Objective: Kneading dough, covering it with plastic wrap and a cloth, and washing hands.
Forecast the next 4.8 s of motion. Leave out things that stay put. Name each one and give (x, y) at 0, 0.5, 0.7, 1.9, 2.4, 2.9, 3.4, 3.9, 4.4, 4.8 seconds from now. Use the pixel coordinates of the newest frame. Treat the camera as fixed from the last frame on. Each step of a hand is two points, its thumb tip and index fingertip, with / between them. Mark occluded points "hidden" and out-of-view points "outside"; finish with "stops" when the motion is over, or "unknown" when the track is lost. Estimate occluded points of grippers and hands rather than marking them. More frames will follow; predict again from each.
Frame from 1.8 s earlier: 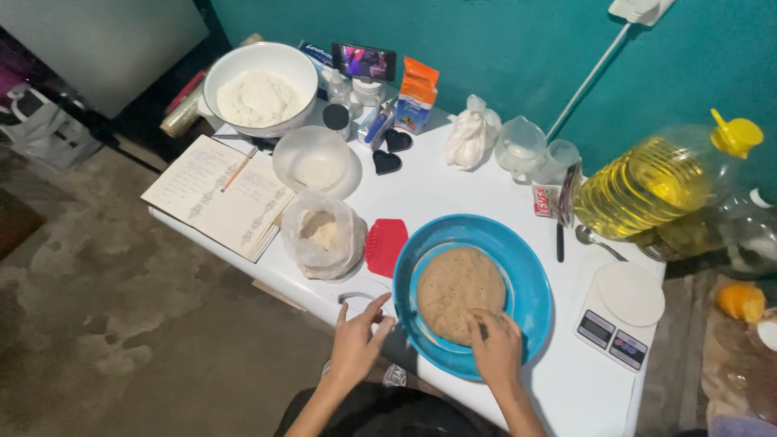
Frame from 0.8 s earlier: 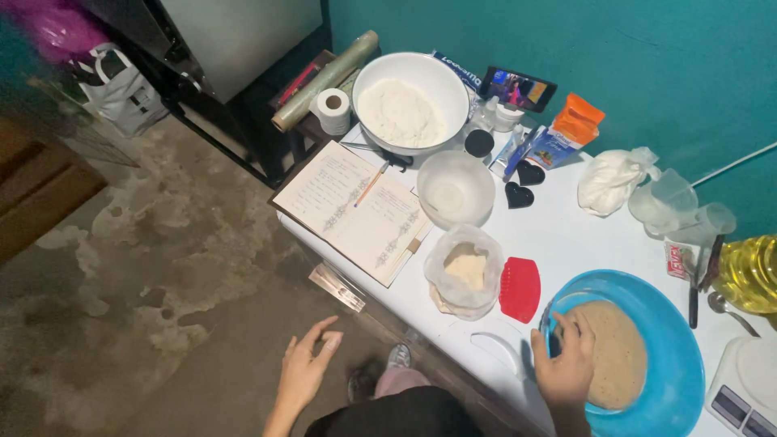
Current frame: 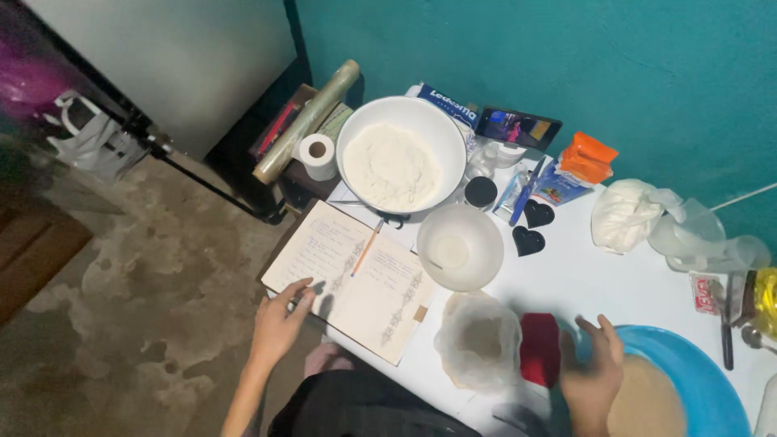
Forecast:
roll of plastic wrap: (307, 120) (307, 120) (308, 108) (299, 116) (294, 120) (252, 113) (484, 288) outside outside outside
left hand: (312, 296)/(310, 282) (301, 191)/(300, 178) (279, 169)/(269, 161) (271, 172)/(270, 172) (263, 172)/(265, 178) (223, 242)/(230, 227) outside/(375, 351) outside/(570, 387) (741, 373)/(776, 342) outside
right hand: (566, 335)/(580, 322) (518, 349)/(535, 348) (518, 364)/(532, 365) (465, 322)/(486, 313) (445, 305)/(467, 294) (371, 250)/(392, 232) (422, 356)/(435, 313) outside outside outside

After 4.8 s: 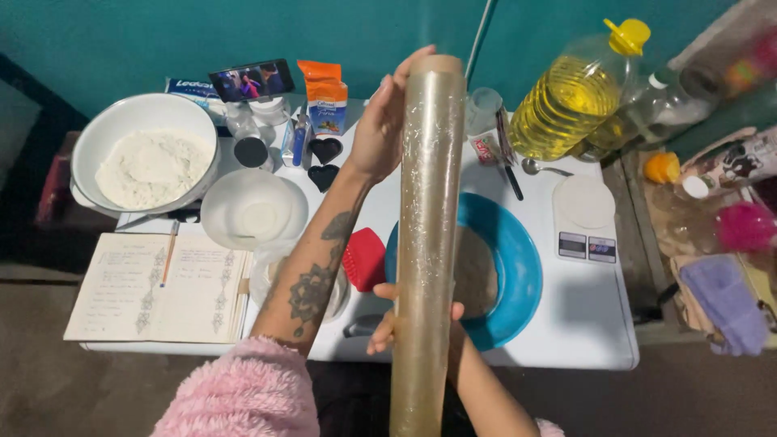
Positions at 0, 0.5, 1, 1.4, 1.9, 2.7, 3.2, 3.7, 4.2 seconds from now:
roll of plastic wrap: (424, 261) (447, 262) (440, 270) (428, 274) (417, 279) (418, 284) (413, 279) (417, 275) (433, 257)
left hand: (387, 74)/(433, 50) (382, 98)/(426, 86) (356, 117)/(401, 100) (345, 126)/(389, 115) (344, 126)/(387, 123) (354, 131)/(391, 136) (332, 124)/(382, 125) (323, 126)/(383, 115) (397, 205)/(445, 192)
right hand: (471, 303)/(385, 287) (472, 292)/(470, 258) (470, 283)/(462, 267) (454, 280)/(453, 286) (481, 276)/(480, 253) (415, 256)/(431, 268) (519, 251)/(517, 268) (485, 213)/(482, 222) (530, 201)/(525, 203)

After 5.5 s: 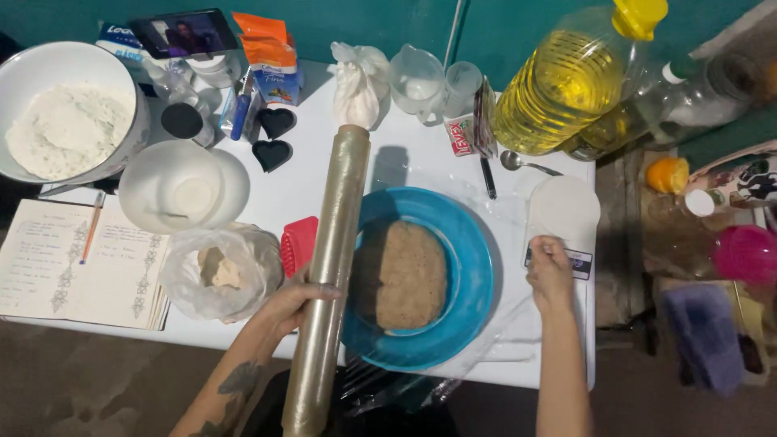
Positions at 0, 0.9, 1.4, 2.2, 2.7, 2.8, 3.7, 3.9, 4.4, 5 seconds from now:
roll of plastic wrap: (328, 277) (316, 282) (314, 286) (316, 282) (314, 280) (314, 276) (305, 262) (313, 260) (319, 255) (347, 231)
left hand: (335, 295)/(340, 266) (334, 293)/(320, 263) (326, 294)/(316, 273) (326, 291)/(322, 263) (322, 290)/(319, 261) (322, 290)/(320, 259) (303, 279)/(306, 253) (308, 275)/(311, 250) (313, 269)/(322, 248) (325, 268)/(328, 233)
right hand: (535, 240)/(537, 243) (527, 292)/(522, 302) (544, 280)/(545, 289) (528, 272)/(532, 278) (556, 233)/(556, 216) (513, 203)/(508, 189) (524, 237)/(522, 241) (523, 236)/(515, 236) (529, 238)/(523, 229) (115, 203)/(101, 195)

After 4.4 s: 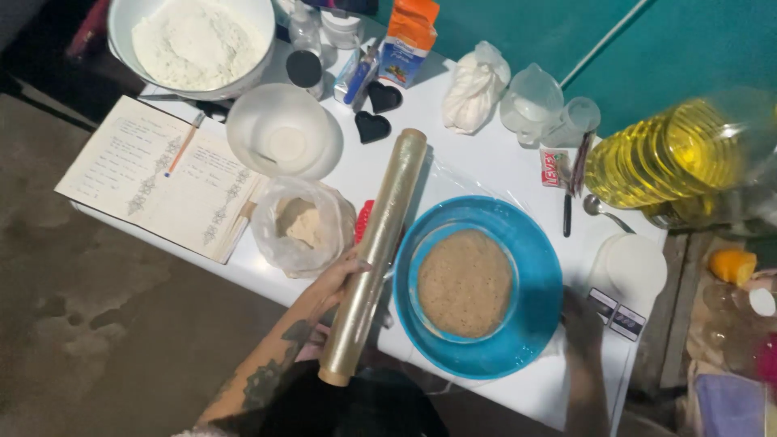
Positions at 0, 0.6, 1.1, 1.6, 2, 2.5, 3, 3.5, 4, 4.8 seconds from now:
roll of plastic wrap: (375, 255) (409, 240) (411, 227) (417, 228) (421, 227) (437, 246) (422, 278) (368, 256) (361, 239) (361, 241)
black-handled scissors: (198, 104) (198, 104) (198, 104) (203, 108) (204, 108) (196, 110) (303, 227) (447, 392) outside (326, 411)
left hand: (368, 268)/(376, 248) (377, 269)/(386, 235) (342, 255)/(352, 228) (282, 268)/(296, 246) (285, 274)/(300, 255) (380, 272)/(390, 260) (406, 307)/(414, 300) (361, 276)/(370, 243) (349, 269)/(360, 243) (349, 272)/(361, 246)
right hand: (574, 301)/(569, 290) (218, 149)/(206, 137) (204, 129)/(210, 124) (221, 121)/(226, 125) (223, 121)/(225, 129) (212, 127)/(212, 131) (326, 260)/(324, 264) (414, 421)/(418, 407) outside (299, 434)/outside

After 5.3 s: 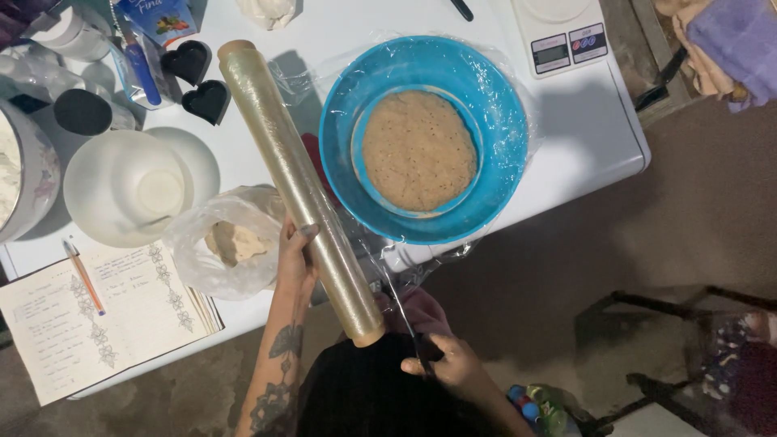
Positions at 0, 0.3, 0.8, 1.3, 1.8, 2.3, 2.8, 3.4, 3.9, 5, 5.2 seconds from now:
roll of plastic wrap: (302, 194) (303, 196) (304, 198) (304, 201) (312, 211) (318, 217) (322, 222) (323, 228) (324, 235) stops
black-handled scissors: (414, 335) (418, 335) (401, 341) (400, 337) (398, 335) (394, 326) (394, 315) (383, 295) (370, 275) (359, 249) (352, 245)
left hand: (316, 229)/(309, 198) (315, 229)/(307, 196) (314, 230)/(307, 199) (314, 231)/(310, 203) (322, 240)/(319, 211) (328, 248)/(324, 217) (332, 252)/(329, 222) (335, 258)/(327, 225) (336, 265)/(325, 229) (330, 263)/(320, 227) (327, 262)/(319, 228)
right hand: (406, 366)/(423, 368) (412, 365)/(427, 367) (393, 385)/(411, 362) (391, 377)/(414, 372) (381, 378)/(395, 353) (376, 363)/(405, 361) (372, 344)/(404, 341) (362, 321)/(393, 332) (350, 301)/(380, 309) (337, 268)/(366, 284) (331, 264)/(366, 282)

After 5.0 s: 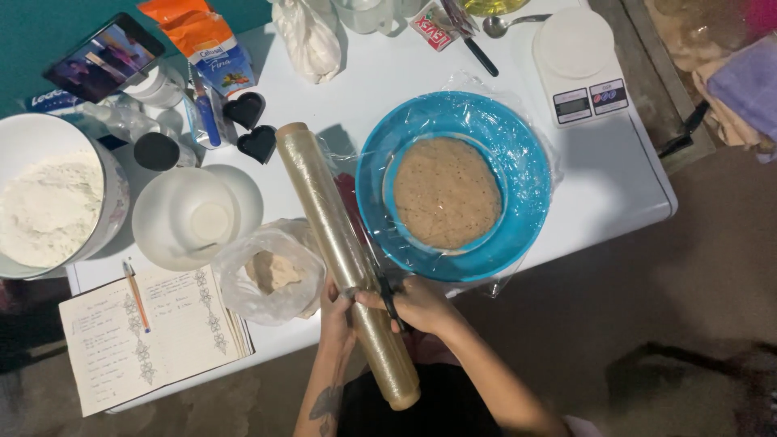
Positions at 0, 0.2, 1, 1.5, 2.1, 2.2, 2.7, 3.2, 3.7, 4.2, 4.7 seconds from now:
roll of plastic wrap: (347, 266) (346, 266) (350, 273) (352, 275) (352, 286) (350, 290) (334, 297) (229, 376) outside outside outside
black-handled scissors: (381, 279) (375, 275) (357, 240) (352, 215) (357, 183) (358, 179) (367, 186) (335, 280) (237, 350) (142, 284) (179, 271)
left hand: (353, 292)/(345, 257) (350, 291)/(345, 258) (359, 299)/(350, 262) (361, 300)/(347, 262) (361, 319)/(342, 276) (361, 324)/(341, 278) (349, 344)/(325, 290) (259, 416)/(233, 367) outside outside (0, 307)/outside
right hand: (360, 297)/(387, 314) (354, 292)/(387, 312) (333, 242)/(365, 267) (331, 215)/(360, 239) (332, 178)/(358, 203) (334, 176)/(360, 201) (360, 199)/(385, 213) (342, 303)/(359, 304) (239, 373)/(265, 359) (155, 301)/(165, 291) (174, 306)/(177, 287)

